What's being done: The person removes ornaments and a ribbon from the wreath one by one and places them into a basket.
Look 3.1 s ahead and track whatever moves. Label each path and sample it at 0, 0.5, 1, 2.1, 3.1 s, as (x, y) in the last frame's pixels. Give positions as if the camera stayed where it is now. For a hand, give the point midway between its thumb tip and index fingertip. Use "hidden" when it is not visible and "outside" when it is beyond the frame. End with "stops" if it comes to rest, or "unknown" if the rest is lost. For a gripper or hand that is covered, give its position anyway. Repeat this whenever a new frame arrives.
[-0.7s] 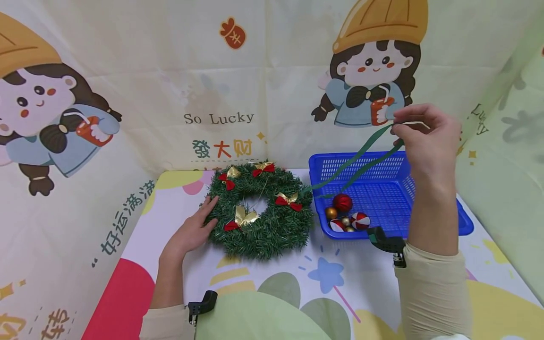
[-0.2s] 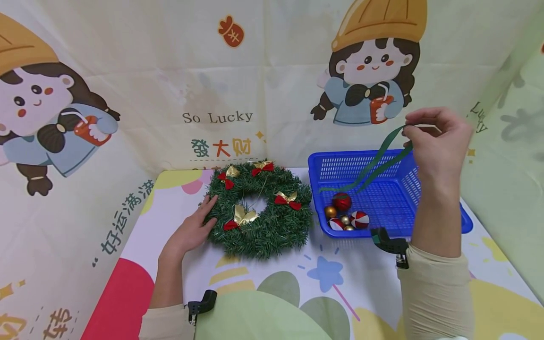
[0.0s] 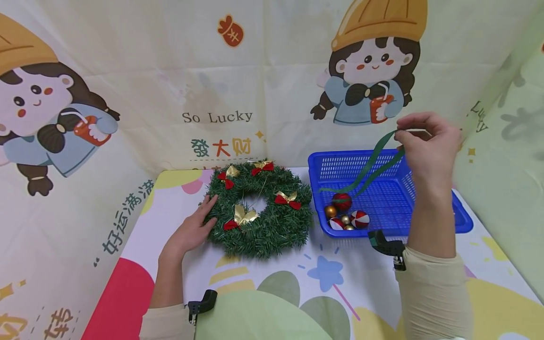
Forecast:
green ribbon: (372, 164) (355, 178) (343, 191) (340, 209) (340, 210)
right hand: (402, 120) (374, 139) (350, 155) (336, 195) (339, 200)

